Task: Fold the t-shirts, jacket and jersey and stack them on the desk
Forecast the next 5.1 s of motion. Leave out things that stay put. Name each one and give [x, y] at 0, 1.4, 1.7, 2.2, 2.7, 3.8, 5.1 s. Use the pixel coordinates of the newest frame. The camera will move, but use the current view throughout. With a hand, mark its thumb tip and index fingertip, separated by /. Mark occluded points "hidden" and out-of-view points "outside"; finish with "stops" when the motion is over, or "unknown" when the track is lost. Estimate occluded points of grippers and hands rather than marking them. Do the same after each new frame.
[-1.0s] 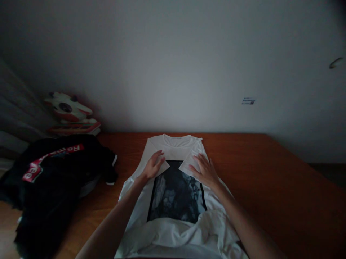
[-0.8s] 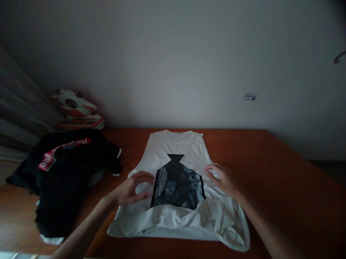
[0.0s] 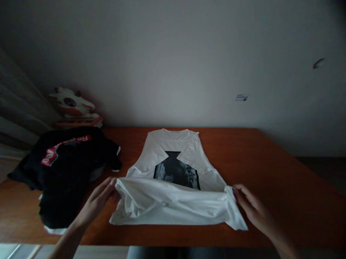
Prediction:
white t-shirt with dark print: [176, 180] [174, 186] stops
right hand: [234, 191]/[229, 192] [222, 184]/[225, 187] [218, 181]/[218, 181] [218, 180]/[217, 181] [236, 200]/[230, 191] [248, 219]/[248, 223] [245, 197]/[239, 201]

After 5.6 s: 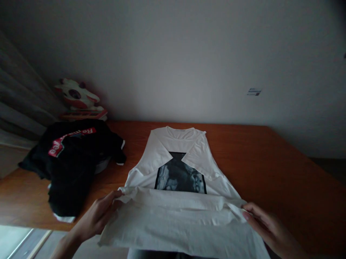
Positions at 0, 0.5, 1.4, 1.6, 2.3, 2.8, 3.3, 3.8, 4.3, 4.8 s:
white t-shirt with dark print: [180, 191] [182, 173] [181, 188] [181, 188] [180, 182] [180, 172] [180, 173] [179, 177] stops
left hand: [117, 204]/[124, 197] [119, 147]/[121, 146] [120, 171]/[123, 171] [130, 144]/[130, 144] [140, 136]/[134, 135] [149, 130]/[146, 128] [140, 184]/[142, 167] [137, 199]/[143, 182] [174, 151]/[173, 143] [168, 149]/[163, 141]
right hand: [243, 214]/[242, 219] [248, 167]/[244, 165] [241, 189]/[238, 183] [230, 161]/[230, 160] [218, 143]/[223, 144] [213, 137]/[218, 135] [220, 183]/[218, 169] [220, 202]/[216, 185] [188, 150]/[186, 144] [204, 144]/[206, 139]

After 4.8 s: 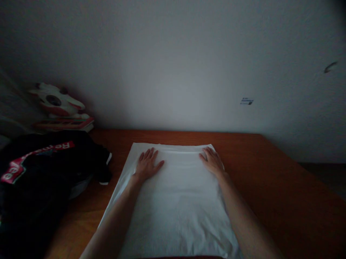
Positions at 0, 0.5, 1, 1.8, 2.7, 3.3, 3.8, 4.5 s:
white t-shirt with dark print: [174, 196] [172, 196] [172, 195] [171, 198] [186, 188] [229, 191] [228, 189] [262, 187]
left hand: [162, 162]/[156, 152] [158, 159]/[156, 153] [158, 160]/[153, 152] [119, 170]/[120, 168] [106, 166]/[109, 165] [138, 180]/[138, 176] [166, 174]/[166, 171] [166, 175]/[165, 174]
right hand: [200, 155]/[203, 150] [191, 157]/[193, 150] [189, 159]/[194, 151] [176, 212]/[160, 186] [175, 190]/[171, 168] [201, 166]/[209, 157] [204, 163]/[212, 155] [238, 164]/[245, 159]

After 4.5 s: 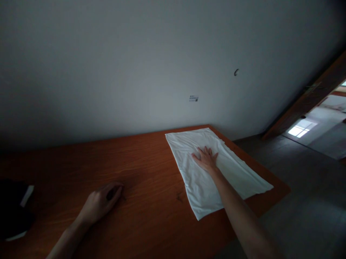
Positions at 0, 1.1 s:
white t-shirt with dark print: [212, 168] [217, 161]

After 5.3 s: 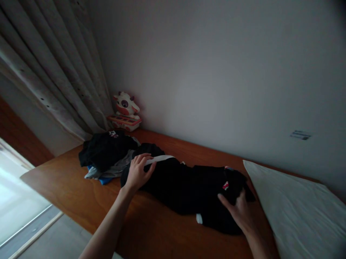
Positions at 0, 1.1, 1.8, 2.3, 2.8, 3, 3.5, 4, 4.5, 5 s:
black t-shirt with red logo and white trim: [189, 189] hidden hidden [208, 201] [208, 180] [209, 181] [200, 177] [193, 176] [193, 176] [192, 182]
dark jacket: [107, 149] [122, 128] [100, 147] [108, 146] stops
left hand: [154, 163]/[153, 159] [122, 126]/[115, 110] [123, 147]/[118, 136] [203, 193]/[202, 179] [162, 156]/[165, 157] [187, 176]/[186, 169] [196, 183]/[198, 182] [167, 159]/[178, 162] [184, 181]/[186, 171] [177, 170]/[172, 173]

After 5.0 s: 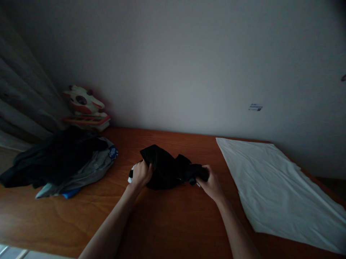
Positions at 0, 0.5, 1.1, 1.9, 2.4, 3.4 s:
black t-shirt with red logo and white trim: [169, 170] [176, 178] [170, 163] [173, 169] [176, 168] [171, 180]
left hand: [153, 162]/[148, 166] [128, 150]/[139, 149] [167, 174]/[167, 168] [156, 165]/[157, 160] [169, 179]/[168, 173] [178, 188]/[177, 167]
right hand: [195, 174]/[199, 169] [220, 167]/[211, 165] [188, 176]/[188, 172] [202, 172]/[204, 168] [231, 163]/[229, 161] [200, 170]/[200, 167]

